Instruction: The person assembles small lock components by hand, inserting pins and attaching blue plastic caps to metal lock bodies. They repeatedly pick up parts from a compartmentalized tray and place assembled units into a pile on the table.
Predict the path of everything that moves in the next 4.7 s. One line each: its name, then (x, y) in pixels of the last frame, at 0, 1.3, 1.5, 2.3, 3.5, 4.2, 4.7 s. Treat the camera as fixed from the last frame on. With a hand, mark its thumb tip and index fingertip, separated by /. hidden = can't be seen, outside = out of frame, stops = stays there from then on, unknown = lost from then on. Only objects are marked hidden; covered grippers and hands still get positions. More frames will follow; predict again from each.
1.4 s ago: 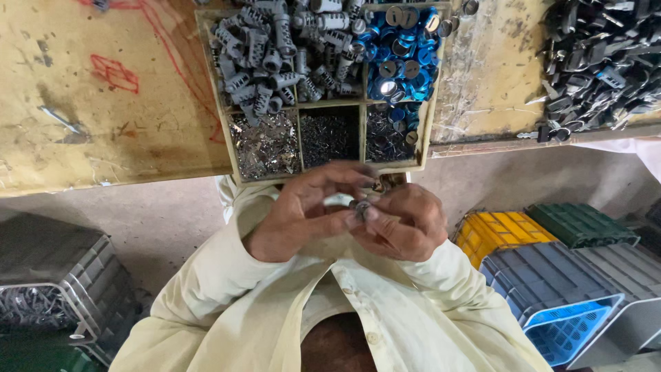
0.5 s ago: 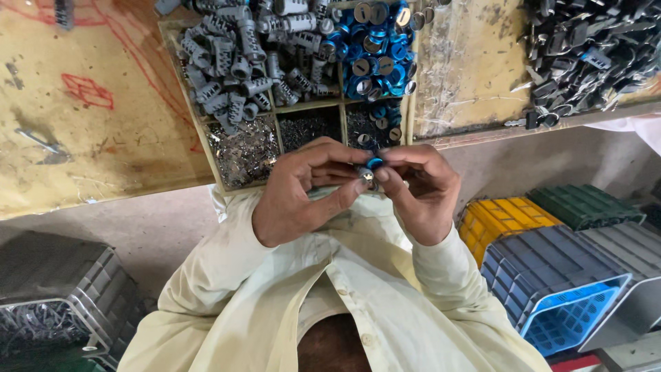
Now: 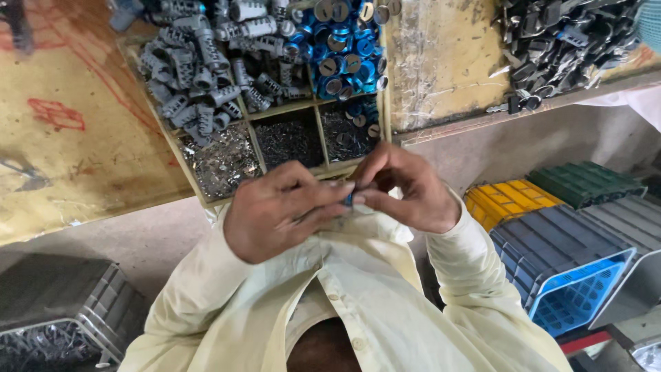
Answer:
grey lock cylinder: (342, 196) (293, 188) (278, 189) (318, 197) (421, 45) stops
blue lock cap: (349, 199) (306, 187) (291, 188) hidden (423, 60) stops
black-headed keys on ring: hidden (354, 165) (319, 179) (348, 193) (432, 72) stops
small metal lock insert: hidden hidden hidden hidden (246, 182) (250, 179) (274, 195)
left hand: (341, 217)/(349, 185) (306, 199)/(310, 178) (290, 202)/(292, 179) (300, 230)/(306, 189) (235, 191)/(233, 171) (236, 190)/(231, 175) (260, 204)/(261, 184)
right hand: (359, 197)/(363, 180) (378, 181)/(369, 176) (361, 178)/(351, 175) (356, 211)/(354, 195) (296, 175)/(294, 159) (294, 197)/(292, 182) (300, 208)/(299, 201)

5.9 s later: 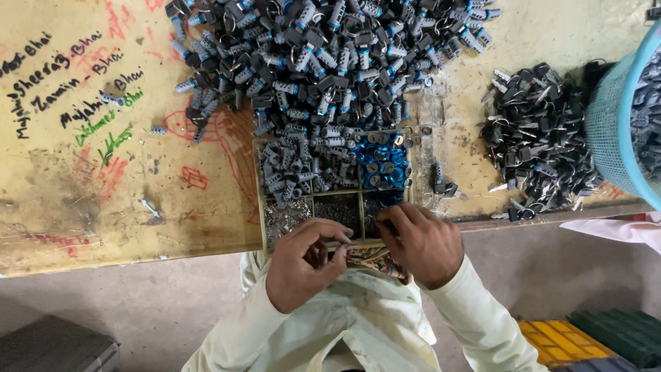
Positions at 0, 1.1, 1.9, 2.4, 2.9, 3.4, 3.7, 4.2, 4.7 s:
grey lock cylinder: hidden hidden hidden hidden hidden hidden (336, 187) (356, 252) (337, 255)
small metal lock insert: (345, 243) (368, 232) (353, 223) (324, 236) (319, 247) (316, 245) (322, 244) (343, 253) (333, 254)
left hand: (344, 254)/(342, 240) (357, 231)/(369, 229) (342, 228)/(355, 228) (321, 246)/(321, 234) (315, 251)/(329, 245) (318, 250)/(317, 242) (322, 255)/(319, 243) (337, 257)/(334, 247) (334, 265)/(322, 256)
right hand: (388, 223)/(393, 217) (375, 244)/(388, 234) (360, 238)/(373, 229) (351, 252)/(339, 241) (330, 254)/(325, 244) (349, 184)/(349, 174) (346, 192)/(348, 180) (363, 254)/(361, 236) (349, 256)/(345, 249)

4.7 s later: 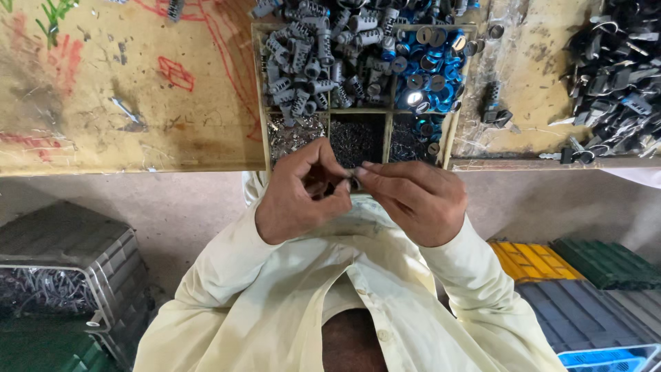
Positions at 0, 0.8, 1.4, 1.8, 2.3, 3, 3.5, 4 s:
grey lock cylinder: (354, 180) (357, 165) (378, 163) (388, 167) (382, 164) (388, 163) (381, 178) (377, 172)
left hand: (348, 191)/(334, 179) (351, 188)/(356, 168) (373, 182)/(383, 160) (379, 186)/(390, 163) (376, 184)/(386, 162) (378, 180)/(390, 158) (372, 188)/(388, 170) (365, 179)/(388, 164)
right hand: (369, 183)/(367, 175) (436, 139)/(445, 125) (428, 128)/(436, 115) (432, 140)/(433, 128) (423, 128)/(436, 110) (416, 131)/(428, 120) (398, 181)/(402, 170) (395, 174)/(403, 155)

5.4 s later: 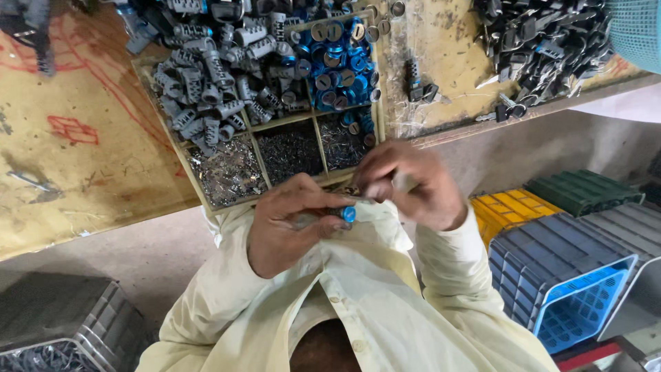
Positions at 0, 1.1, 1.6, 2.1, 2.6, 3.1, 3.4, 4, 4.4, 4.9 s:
grey lock cylinder: (337, 213) (310, 203) (334, 198) (321, 195) (432, 108) (419, 83) stops
blue lock cap: (348, 214) (323, 204) (348, 201) (330, 191) (371, 146) (418, 95) stops
black-headed keys on ring: hidden hidden (394, 168) (331, 173) (453, 129) (422, 105) stops
small metal lock insert: hidden hidden hidden hidden hidden hidden (247, 195) (287, 193) (313, 183) (314, 183)
left hand: (341, 224)/(346, 201) (319, 215)/(323, 194) (340, 210)/(349, 190) (319, 206)/(327, 192) (293, 215)/(288, 194) (241, 204)/(230, 192) (245, 208)/(235, 194) (273, 209)/(270, 192) (297, 197)/(300, 182) (298, 197)/(304, 180)
right hand: (359, 184)/(362, 176) (502, 45)/(523, 14) (419, 171)/(426, 140) (344, 197)/(356, 180) (409, 130)/(427, 114) (295, 171)/(289, 160) (293, 186)/(293, 173) (307, 187)/(319, 146) (327, 183)/(337, 142) (326, 183)/(334, 142)

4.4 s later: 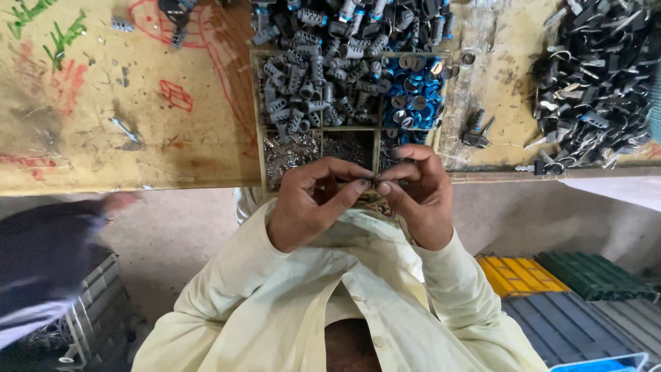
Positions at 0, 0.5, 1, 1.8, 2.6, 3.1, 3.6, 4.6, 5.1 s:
small metal lock insert: (373, 183) (374, 183) (365, 182) (353, 186) (356, 180) (373, 180) (364, 190) (348, 195) (355, 194)
left hand: (360, 190)/(364, 178) (360, 190)/(367, 177) (352, 192)/(356, 176) (352, 196)/(352, 184) (358, 189)/(356, 181) (362, 183)/(373, 179) (357, 196)/(354, 183) (339, 200)/(338, 190) (351, 204)/(342, 190)
right hand: (383, 187)/(401, 153) (382, 186)/(398, 153) (372, 191)/(394, 158) (392, 177)/(391, 170) (393, 179)/(399, 170) (379, 188)/(392, 182) (375, 195)/(383, 188) (360, 204)/(366, 193) (373, 198)/(373, 189)

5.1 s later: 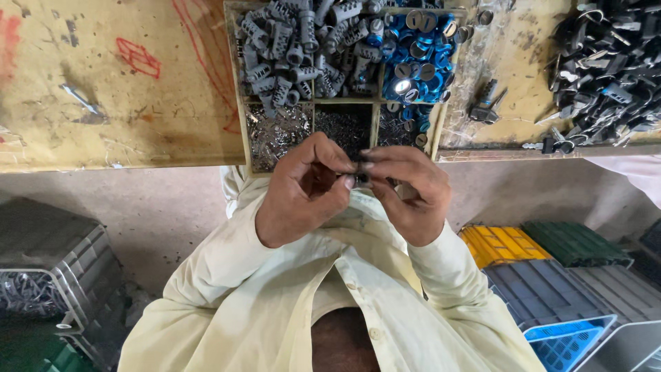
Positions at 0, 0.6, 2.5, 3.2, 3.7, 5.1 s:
grey lock cylinder: (362, 175) (380, 167) (396, 175) (370, 166) (370, 161) (391, 173)
blue lock cap: hidden hidden hidden (388, 145) (391, 144) (408, 174)
left hand: (348, 187)/(337, 172) (367, 190)/(369, 158) (383, 187)/(392, 166) (352, 170)/(378, 145) (353, 166)/(376, 146) (396, 189)/(408, 164)
right hand: (372, 179)/(372, 170) (374, 169)/(399, 153) unknown

